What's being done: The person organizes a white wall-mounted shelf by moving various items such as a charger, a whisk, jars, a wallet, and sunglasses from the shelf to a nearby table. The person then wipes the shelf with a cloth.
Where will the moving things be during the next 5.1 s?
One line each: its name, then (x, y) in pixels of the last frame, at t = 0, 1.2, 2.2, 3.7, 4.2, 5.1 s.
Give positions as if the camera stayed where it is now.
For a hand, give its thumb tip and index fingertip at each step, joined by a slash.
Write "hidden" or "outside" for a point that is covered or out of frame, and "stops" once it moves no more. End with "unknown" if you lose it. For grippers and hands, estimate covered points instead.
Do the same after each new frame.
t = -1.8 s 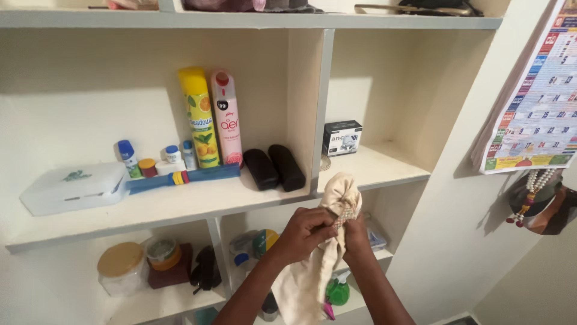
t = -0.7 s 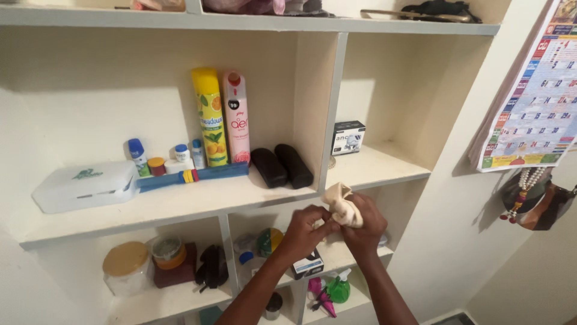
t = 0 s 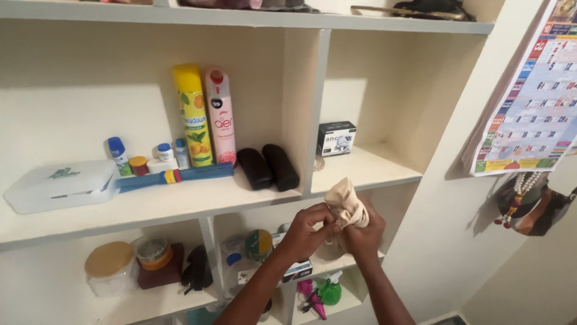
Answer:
cream cloth: (345, 204) (365, 234) (372, 240) (388, 179) stops
pearl-studded bangle: (330, 233) (391, 213) (360, 177) hidden hidden hidden
left hand: (340, 228)/(334, 230) (385, 233)/(376, 225) (362, 192)/(356, 186) (318, 159)/(319, 162) stops
right hand: (343, 214)/(349, 197) (373, 208)/(369, 198) (377, 220)/(365, 210) (391, 169)/(397, 150) stops

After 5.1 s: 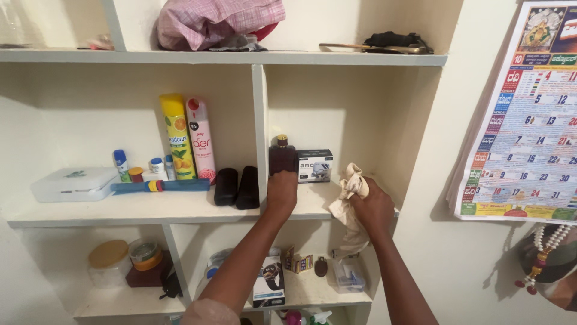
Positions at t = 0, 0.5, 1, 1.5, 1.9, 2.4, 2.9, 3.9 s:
cream cloth: (349, 204) (350, 203) (353, 206) (327, 213) (200, 249) outside outside outside
left hand: (287, 183)/(290, 185) (263, 184)/(273, 173) (245, 226)/(241, 202) (208, 250)/(198, 219) (97, 320)/(79, 287) outside outside outside
right hand: (353, 196)/(359, 178) (352, 196)/(362, 178) (354, 200)/(365, 182) (331, 213)/(342, 195) (206, 254)/(209, 232) outside/(29, 311) outside outside

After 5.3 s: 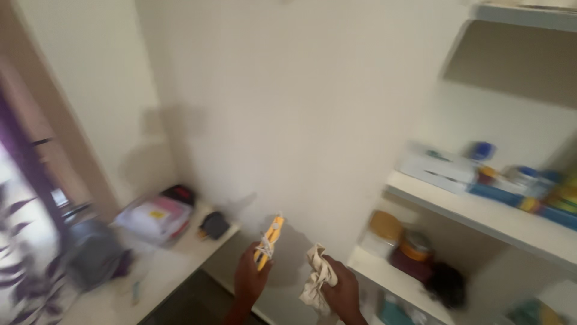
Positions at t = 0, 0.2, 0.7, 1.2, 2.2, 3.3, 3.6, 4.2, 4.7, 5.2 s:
cream cloth: (317, 278) (370, 290) outside outside outside outside outside outside outside outside
yellow hair straightener with white cord: (269, 243) (330, 248) (482, 292) outside outside outside outside outside outside outside
left hand: (271, 261)/(256, 243) (331, 268)/(318, 244) (469, 311)/(466, 273) outside outside outside outside outside outside outside
right hand: (322, 281)/(324, 257) (382, 292)/(390, 268) outside outside outside outside outside outside outside outside

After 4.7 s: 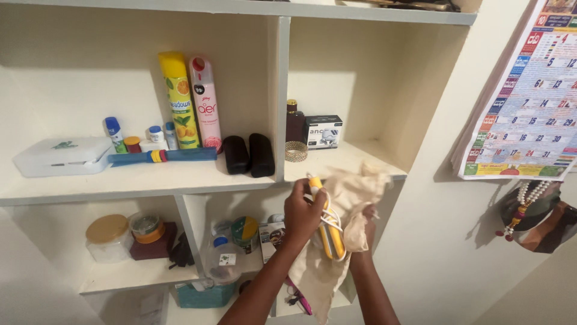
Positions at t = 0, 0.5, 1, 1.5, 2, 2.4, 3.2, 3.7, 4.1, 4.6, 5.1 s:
cream cloth: (343, 226) (315, 250) (322, 228) (336, 228) (322, 246) (350, 200) (371, 223) (364, 230) (374, 229) (365, 229) (376, 235)
yellow hair straightener with white cord: (326, 219) (315, 214) (301, 206) (305, 220) (306, 229) (304, 235) (303, 210) (366, 146) (363, 132) (366, 139) (367, 134)
left hand: (324, 190)/(313, 184) (321, 199)/(308, 192) (303, 196)/(293, 188) (298, 192)/(306, 183) (314, 212)/(314, 189) (308, 207)/(302, 179) (293, 178)/(300, 176) (346, 138)/(340, 135) (355, 135)/(345, 131) (341, 146)/(345, 140) (344, 141)/(352, 136)
right hand: (359, 203)/(350, 204) (312, 241)/(321, 211) (305, 248)/(320, 224) (357, 225)/(336, 217) (325, 215)/(320, 210) (337, 210)/(335, 199) (370, 207)/(363, 203) (372, 216)/(376, 205) (381, 216)/(384, 207) (372, 215)/(372, 209) (388, 219)/(386, 214)

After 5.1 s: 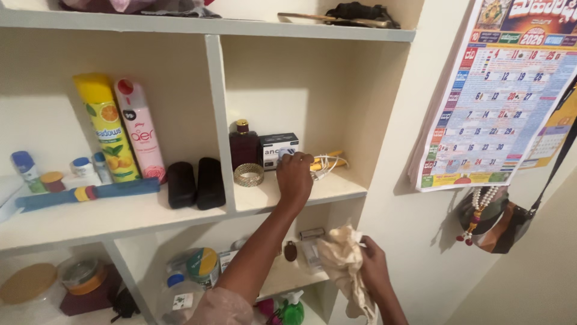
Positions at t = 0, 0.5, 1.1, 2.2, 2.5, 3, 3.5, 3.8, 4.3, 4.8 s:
cream cloth: (343, 264) (333, 284) (231, 298) outside outside outside outside outside outside outside
left hand: (303, 167)/(311, 161) (255, 234)/(258, 229) outside outside outside outside outside outside outside outside
right hand: (354, 246)/(352, 239) (355, 254)/(335, 251) (265, 270)/(244, 266) outside outside outside outside outside outside outside

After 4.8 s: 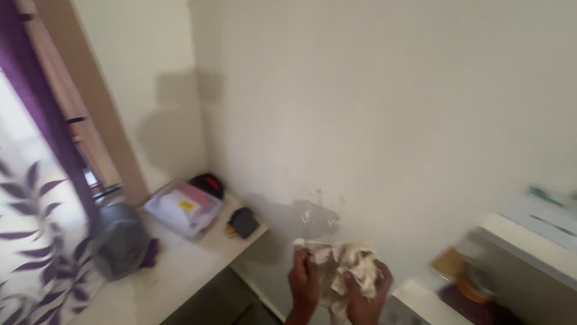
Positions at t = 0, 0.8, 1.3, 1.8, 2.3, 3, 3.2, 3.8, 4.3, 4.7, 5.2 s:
cream cloth: (343, 269) outside outside outside outside outside outside outside outside outside outside
wire whisk with blue handle: (307, 239) outside outside outside outside outside outside outside outside outside outside
left hand: (311, 259)/(309, 253) outside outside outside outside outside outside outside outside outside outside
right hand: (348, 273)/(375, 262) outside outside outside outside outside outside outside outside unknown

